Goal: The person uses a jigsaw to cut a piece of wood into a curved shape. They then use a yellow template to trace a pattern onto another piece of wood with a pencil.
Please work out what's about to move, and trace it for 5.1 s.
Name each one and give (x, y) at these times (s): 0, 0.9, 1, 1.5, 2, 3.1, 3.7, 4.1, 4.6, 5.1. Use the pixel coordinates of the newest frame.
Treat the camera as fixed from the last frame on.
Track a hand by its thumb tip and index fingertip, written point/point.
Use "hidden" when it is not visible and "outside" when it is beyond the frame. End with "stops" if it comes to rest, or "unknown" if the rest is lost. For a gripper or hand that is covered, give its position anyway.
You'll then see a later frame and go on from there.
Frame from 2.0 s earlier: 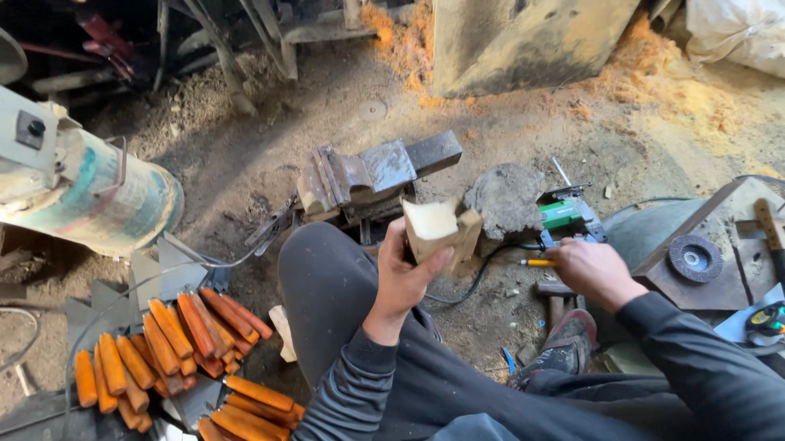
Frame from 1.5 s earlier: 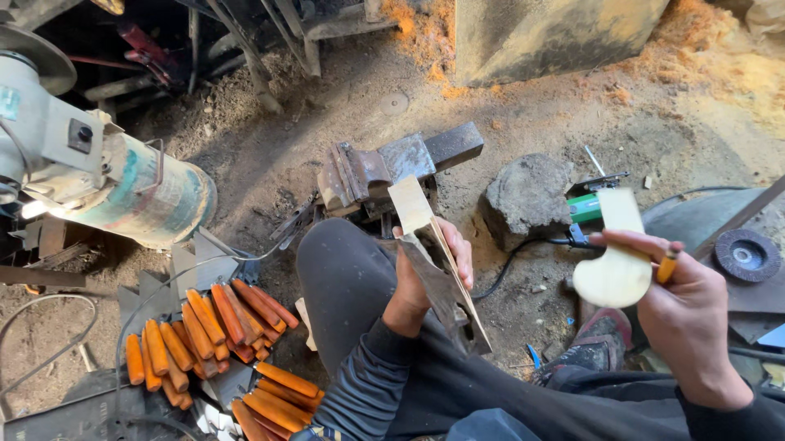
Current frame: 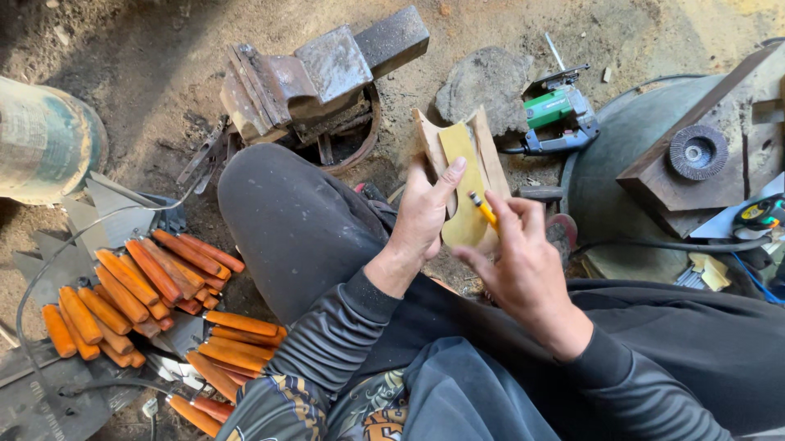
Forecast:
wooden block with curved notch: (464, 172) (463, 176) (453, 173) (459, 191) (454, 194) (468, 173) (471, 181) (467, 180) (459, 180) (460, 179)
yellow curved template: (464, 186) (456, 190) (447, 188) (437, 186) (427, 198) (471, 187) (471, 200) (454, 203) (449, 200) (447, 199)
yellow pencil with eraser: (486, 211) (474, 220) (485, 224) (520, 235) (506, 272) (493, 214) (465, 234) (470, 249) (463, 251) (464, 256)
left hand: (458, 162)/(451, 143) (452, 161)/(445, 143) (442, 157)/(441, 141) (434, 152)/(464, 148) (435, 154)/(473, 158) (466, 165)/(453, 146) (460, 160)/(459, 147) (455, 159)/(450, 144) (448, 151)/(447, 139) (442, 148)/(449, 135)
right hand: (462, 249)/(494, 189) (455, 256)/(493, 199) (464, 252)/(500, 198) (493, 255)/(516, 208) (479, 289)/(506, 234) (464, 238)/(506, 198) (456, 247)/(482, 233) (454, 269)/(477, 226) (458, 267)/(471, 222) (462, 267)/(472, 229)

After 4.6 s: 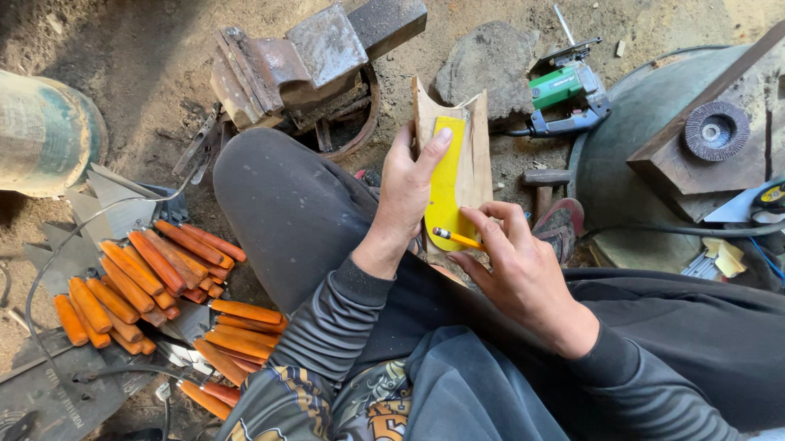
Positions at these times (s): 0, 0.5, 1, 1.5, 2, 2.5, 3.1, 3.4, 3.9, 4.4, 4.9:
left hand: (443, 133)/(443, 119) (436, 130)/(445, 115) (416, 127)/(441, 114) (428, 134)/(443, 115) (414, 130)/(443, 113) (429, 136)/(441, 111) (439, 140)/(441, 111) (437, 139)/(440, 114) (435, 140)/(441, 116) (441, 143)/(441, 119) (443, 145)/(443, 121)

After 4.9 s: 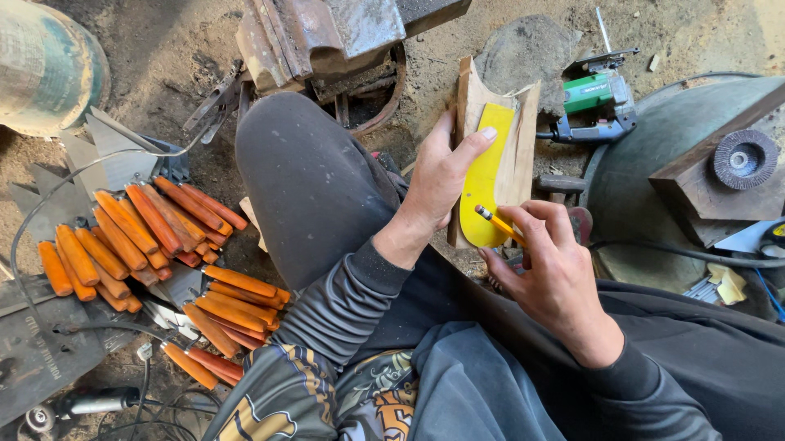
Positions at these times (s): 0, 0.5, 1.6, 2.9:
wooden block with curved notch: (497, 152) (496, 151) (480, 151) (508, 170)
yellow curved template: (482, 175) (481, 175) (457, 158) (628, 280)
yellow pencil with eraser: (502, 224) (499, 223) (566, 234) (764, 253)
left hand: (486, 132)/(488, 106) (484, 130)/(486, 106) (448, 112)/(475, 108) (462, 136)/(487, 134)
right hand: (485, 253)/(503, 210) (484, 252)/(503, 206) (532, 235)/(554, 197) (674, 246)/(673, 223)

